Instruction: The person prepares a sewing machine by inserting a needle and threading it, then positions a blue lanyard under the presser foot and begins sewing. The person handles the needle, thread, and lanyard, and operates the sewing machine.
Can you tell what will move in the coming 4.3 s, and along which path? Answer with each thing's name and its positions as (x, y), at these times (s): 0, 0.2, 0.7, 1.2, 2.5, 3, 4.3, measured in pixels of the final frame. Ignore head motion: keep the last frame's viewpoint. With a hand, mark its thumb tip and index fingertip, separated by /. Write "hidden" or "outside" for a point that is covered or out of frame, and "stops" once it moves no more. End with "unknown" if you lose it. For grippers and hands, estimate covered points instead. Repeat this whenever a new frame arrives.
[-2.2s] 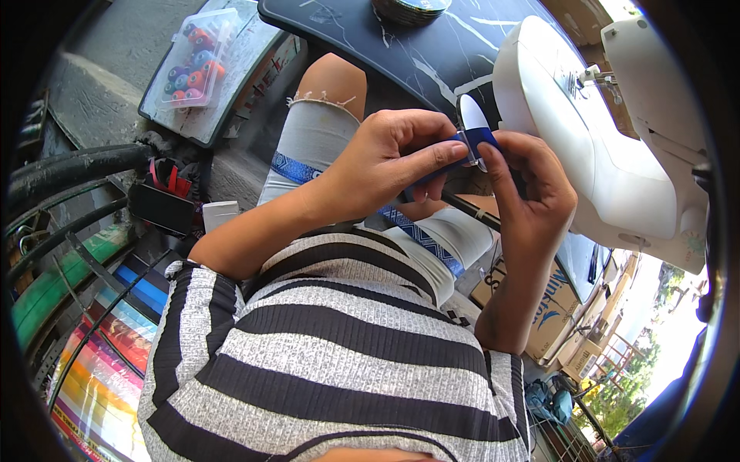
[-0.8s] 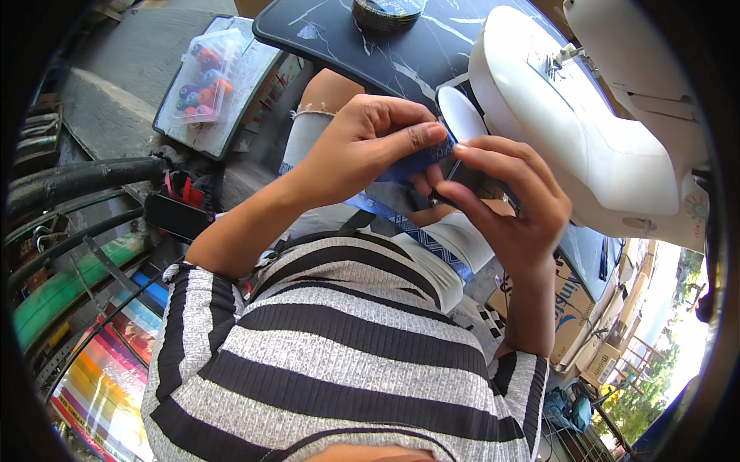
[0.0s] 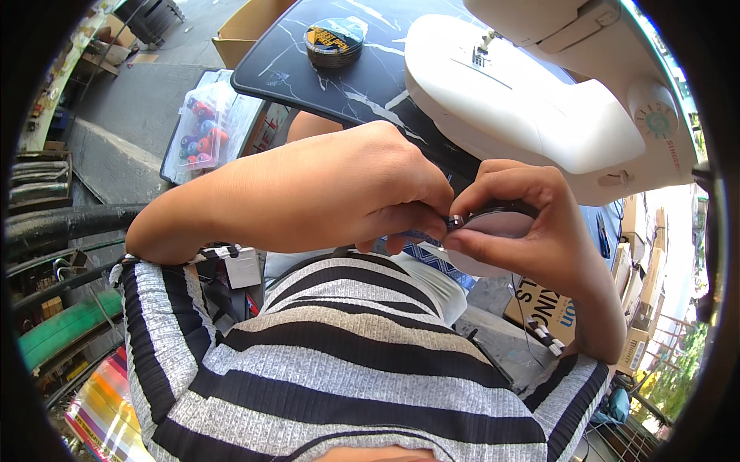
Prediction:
blue lanyard with round medal: (456, 224) (474, 227) (486, 219) (484, 206) (468, 78) (477, 74) (478, 77)
left hand: (428, 230)/(429, 224) (445, 243)/(455, 230) (460, 252)/(461, 208) (464, 198)/(456, 192) (466, 75)/(441, 52) (461, 82)/(467, 71) (470, 84)/(467, 71)
right hand: (458, 245)/(461, 223) (477, 248)/(478, 227) (496, 242)/(498, 224) (486, 230)/(503, 173) (495, 105)/(489, 73) stops

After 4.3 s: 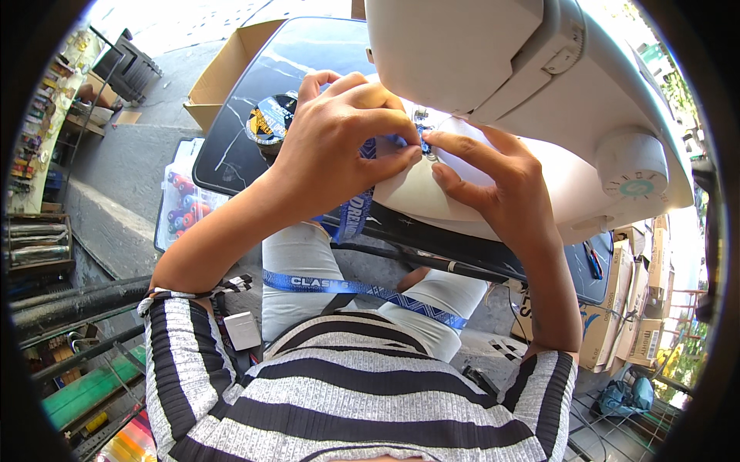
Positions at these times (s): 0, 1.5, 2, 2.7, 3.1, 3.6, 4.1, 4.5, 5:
left hand: (413, 154)/(408, 140) (412, 149)/(407, 137) (410, 150)/(409, 140) (413, 154)/(413, 143) (393, 149)/(413, 142) (403, 151)/(419, 139) (410, 144)/(420, 133) (398, 150)/(412, 142) (398, 170)/(420, 139)
right hand: (440, 172)/(433, 136) (494, 96)/(497, 99) (488, 108)/(493, 108) (479, 120)/(485, 115) (475, 85)/(480, 78) (462, 85)/(466, 77) (467, 93)/(468, 82) (466, 100)/(468, 84) (451, 83)/(454, 68)

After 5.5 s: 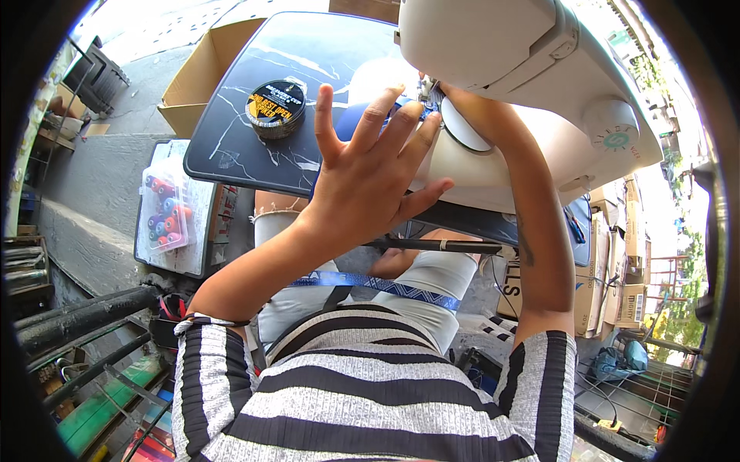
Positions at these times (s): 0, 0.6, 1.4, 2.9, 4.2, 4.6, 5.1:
blue lanyard with round medal: (425, 110) (423, 110) (419, 107) (379, 87) (387, 94) stops
left hand: (444, 179)/(430, 123) (444, 180)/(438, 123) (444, 175)/(439, 121) (320, 62)/(315, 37) (340, 279)/(343, 263) (315, 302)/(314, 273) (301, 251)/(303, 236)
right hand: (429, 57)/(432, 45) (433, 56)/(435, 44) (428, 39)/(429, 28) (461, 135)/(471, 115) (370, 288)/(371, 272) (368, 294)/(369, 276) (369, 280)/(368, 275)

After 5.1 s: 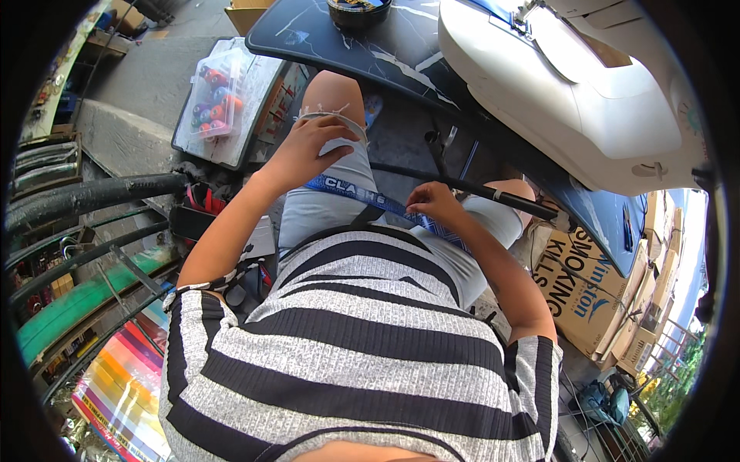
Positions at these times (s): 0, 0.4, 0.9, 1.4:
blue CLASH printed lanyard: (393, 207) (438, 219) (454, 209) (527, 194)
left hand: (349, 154)/(355, 139) (419, 211)/(427, 178) (469, 201)/(454, 201) (475, 126)/(468, 142)
right hand: (410, 211)/(410, 206) (422, 209)/(423, 200) (469, 193)/(469, 160) (526, 187)/(523, 174)

